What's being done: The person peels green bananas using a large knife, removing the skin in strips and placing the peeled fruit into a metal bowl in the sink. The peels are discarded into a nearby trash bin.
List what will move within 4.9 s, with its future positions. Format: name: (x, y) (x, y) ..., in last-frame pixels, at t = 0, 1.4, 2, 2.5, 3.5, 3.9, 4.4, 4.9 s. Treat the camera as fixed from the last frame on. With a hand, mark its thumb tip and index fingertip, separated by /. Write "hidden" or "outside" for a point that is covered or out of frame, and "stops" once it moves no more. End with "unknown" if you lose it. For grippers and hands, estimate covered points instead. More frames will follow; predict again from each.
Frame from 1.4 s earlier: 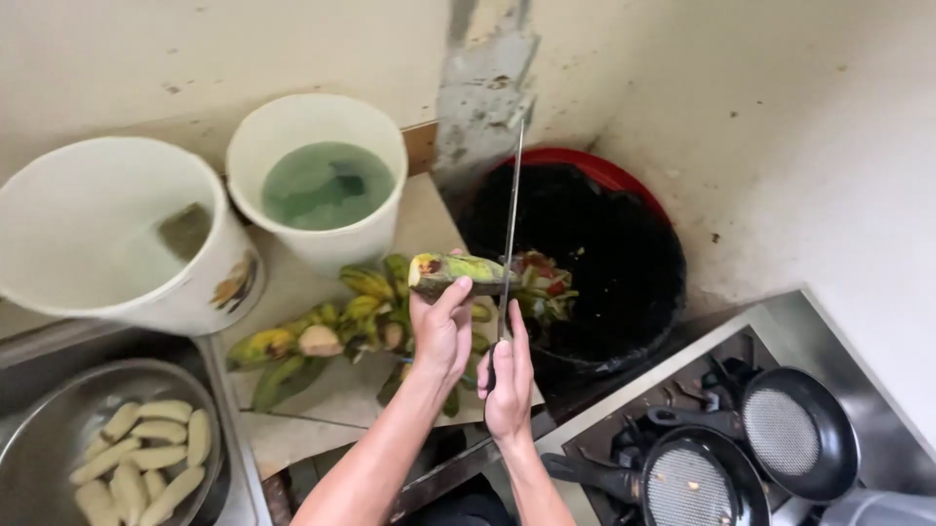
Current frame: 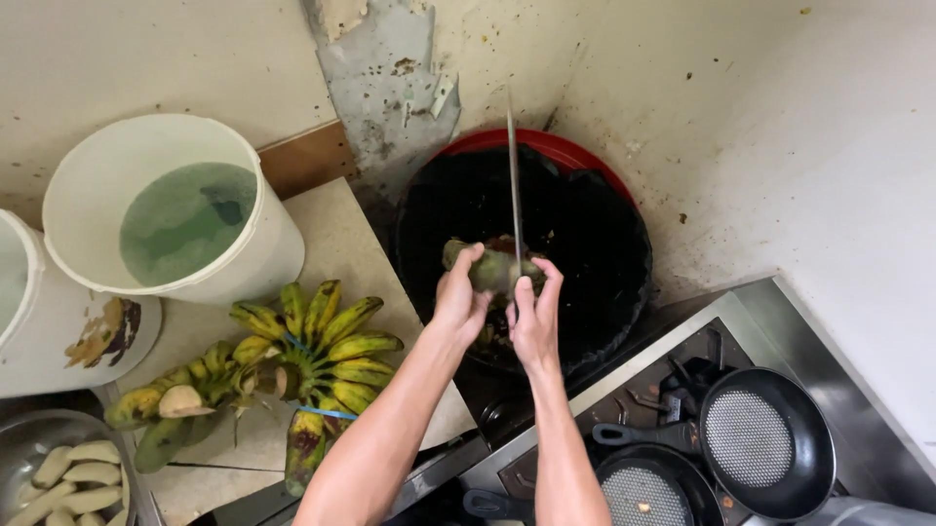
large kitchen knife: (516, 234) (528, 265) (510, 298) (514, 290) (525, 273) (527, 255) (520, 263) (543, 254)
banana: (490, 267) (467, 281) (479, 294) (481, 293) (492, 301) (494, 309) (487, 310) (487, 305)
left hand: (486, 239)/(477, 253) (477, 256)/(469, 259) (482, 258)/(483, 272) (479, 257)/(481, 276) (486, 286)/(498, 287) (502, 317)/(504, 295) (511, 352)/(497, 296) (515, 339)/(486, 282)
right hand: (525, 278)/(530, 259) (536, 339)/(513, 327) (514, 371)/(511, 368) (512, 360)/(513, 379) (524, 343)/(512, 353) (526, 327)/(516, 335) (525, 329)/(505, 330) (517, 325)/(500, 350)

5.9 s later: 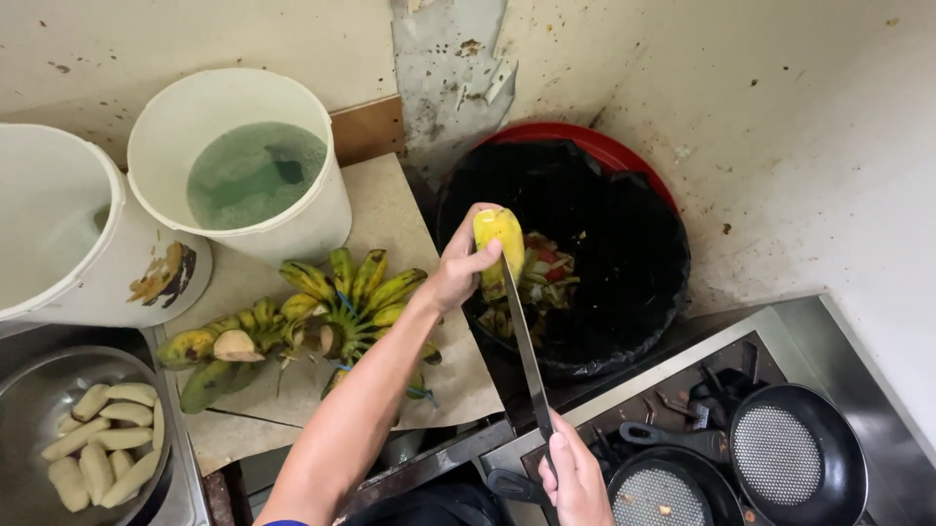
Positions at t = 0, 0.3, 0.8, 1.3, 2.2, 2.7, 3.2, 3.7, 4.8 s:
large kitchen knife: (528, 358) (525, 361) (517, 357) (506, 359) (503, 369) (495, 369) (510, 372) (494, 373) (616, 252)
banana: (500, 243) (499, 241) (499, 236) (494, 235) (484, 225) (476, 229) (483, 230) (475, 229) (510, 281)
left hand: (502, 241)/(504, 221) (513, 256)/(501, 215) (520, 248)/(492, 211) (498, 228)/(492, 200) (491, 216)/(474, 197) (482, 210)/(462, 205) (491, 205)/(481, 201) (468, 202)/(460, 208) (535, 287)/(506, 258)
right hand: (557, 433)/(539, 403) (544, 432)/(538, 402) (523, 425)/(521, 393) (517, 424)/(511, 393) (512, 436)/(506, 405) (500, 435)/(496, 407) (532, 443)/(518, 421) (499, 435)/(483, 409) (522, 315)/(536, 326)

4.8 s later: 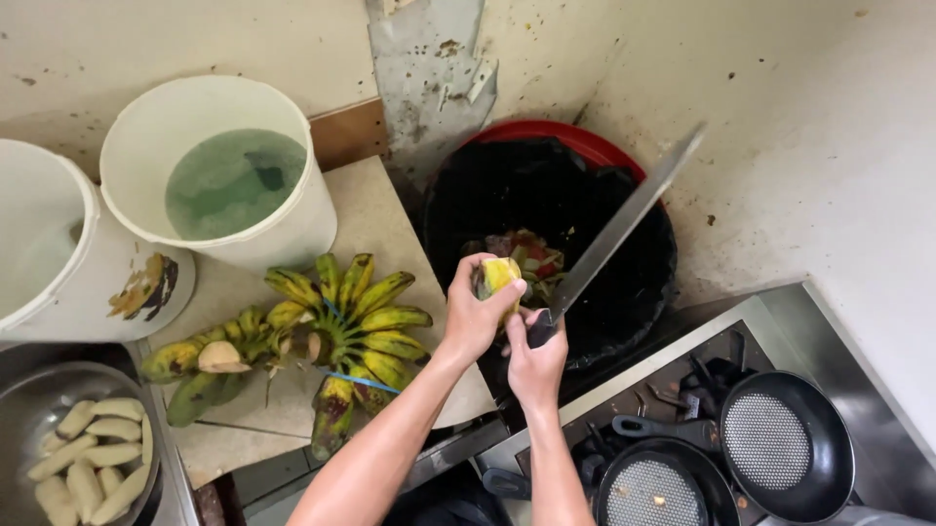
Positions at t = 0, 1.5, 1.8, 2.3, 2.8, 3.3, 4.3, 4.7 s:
large kitchen knife: (603, 248) (552, 221) (577, 217) (586, 207) (605, 218) (616, 234) (621, 220) (642, 207)
left hand: (524, 286)/(495, 258) (483, 274)/(493, 264) (486, 281)/(491, 270) (498, 275)/(504, 261) (526, 301)/(505, 279) (527, 302)/(507, 281) (525, 298)/(509, 271) (513, 283)/(506, 246)
right hand: (513, 314)/(526, 325) (511, 312)/(529, 296) (518, 297)/(536, 296) (527, 293)/(538, 290) (528, 293)/(541, 298) (529, 284)/(544, 299) (520, 292)/(548, 292) (543, 288)/(567, 284)

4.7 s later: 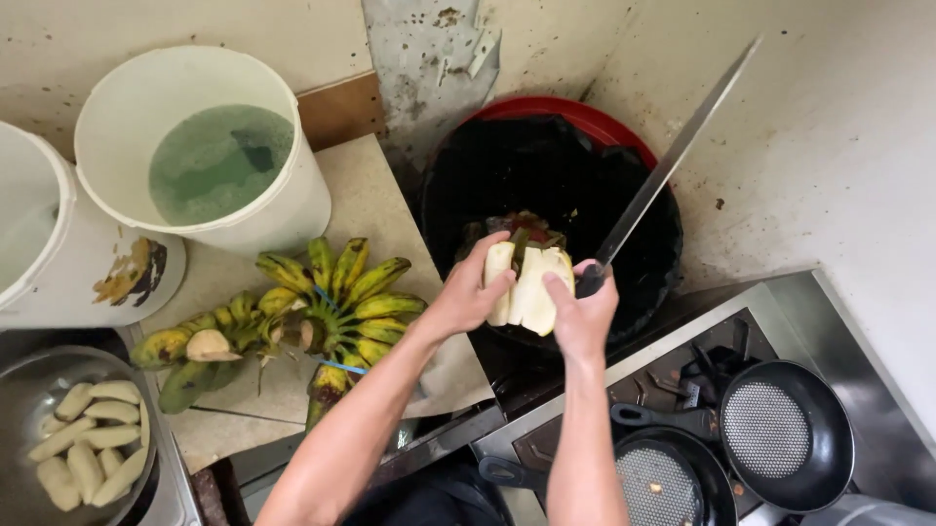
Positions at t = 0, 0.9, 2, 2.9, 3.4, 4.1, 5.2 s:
large kitchen knife: (648, 193) (584, 188) (587, 192) (597, 195) (609, 195) (607, 193) (700, 198)
banana: (499, 282) (501, 297) (504, 287) (502, 276) (500, 286) (502, 278) (433, 290)
banana peel: (541, 288) (527, 289) (528, 276) (529, 275) (527, 284) (525, 281) (570, 251)
left hand: (510, 272)/(504, 232) (512, 311)/(510, 254) (514, 302)/(512, 253) (510, 285)/(506, 243) (507, 283)/(511, 246) (483, 260)/(498, 271) (406, 250)/(437, 248)
right hand: (543, 276)/(567, 273) (511, 290)/(536, 289) (530, 280)/(545, 285) (520, 280)/(540, 285) (521, 285)/(544, 281) (509, 275)/(542, 278) (620, 234)/(651, 247)

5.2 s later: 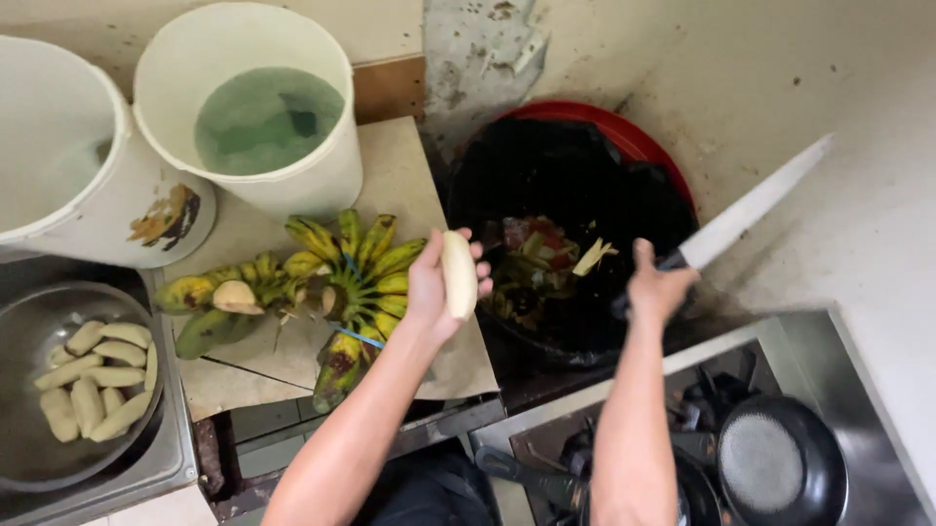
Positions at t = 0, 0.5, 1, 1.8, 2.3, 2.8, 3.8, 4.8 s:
large kitchen knife: (731, 224) hidden hidden (306, 379) (308, 381) (289, 392) (291, 379) (267, 363)
banana: (459, 275) (224, 390) (115, 376) stops
yellow-green banana: (186, 292) (186, 292) (186, 292) (186, 292) (197, 288) (181, 325) (210, 316) (212, 318)
small banana bunch: (224, 305) (224, 305) (224, 305) (224, 305) (226, 298) (204, 307) (213, 288) (214, 287)
left hand: (437, 233)/(468, 236) (197, 387)/(198, 360) (79, 388)/(64, 369) (234, 339)/(182, 294) (216, 333)/(197, 266) (217, 349)/(170, 308) (251, 335)/(191, 306) (250, 336)/(200, 307)

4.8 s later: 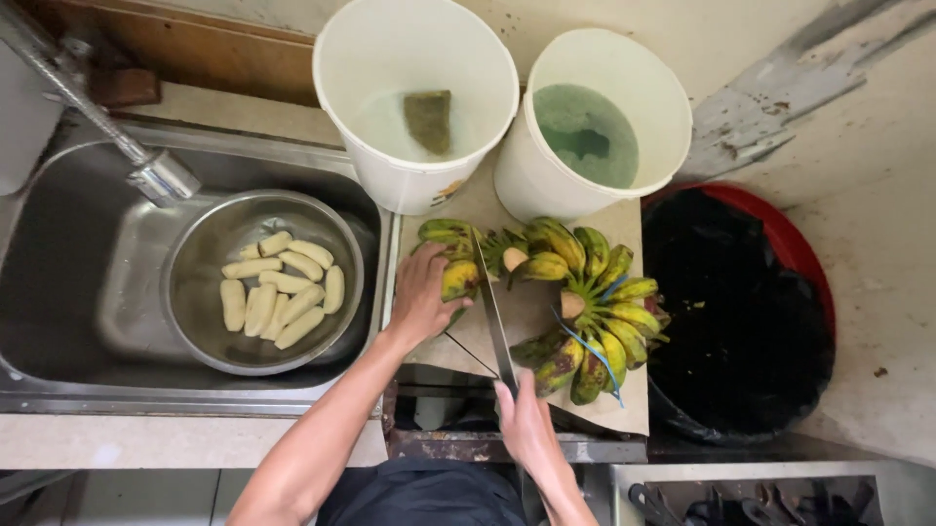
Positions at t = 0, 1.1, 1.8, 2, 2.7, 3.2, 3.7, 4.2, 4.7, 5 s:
large kitchen knife: (497, 336) (513, 331) (724, 312) (780, 323) (886, 342) (866, 330) (899, 331) (845, 366) (826, 363) (827, 362)
yellow-green banana: (458, 278) (431, 248) (638, 314) (700, 319) (790, 335) (789, 340) (763, 337) (782, 332) stops
small banana bunch: (465, 251) (466, 270) stops
left hand: (477, 305)/(450, 264) (412, 256)/(427, 219) (639, 320)/(625, 289) (705, 324)/(687, 297) (803, 331)/(786, 308) (797, 319)/(788, 334) (793, 330)/(772, 322) (813, 335)/(788, 317) (802, 312)/(808, 340) (785, 301)/(807, 334)
right hand: (504, 387)/(520, 379) (519, 392)/(517, 392) (684, 394)/(698, 353) (746, 397)/(754, 358) (863, 401)/(855, 369) (855, 364)/(847, 353) (878, 368)/(860, 358) (814, 431)/(798, 416) (794, 427)/(782, 423) (799, 425)/(786, 418)

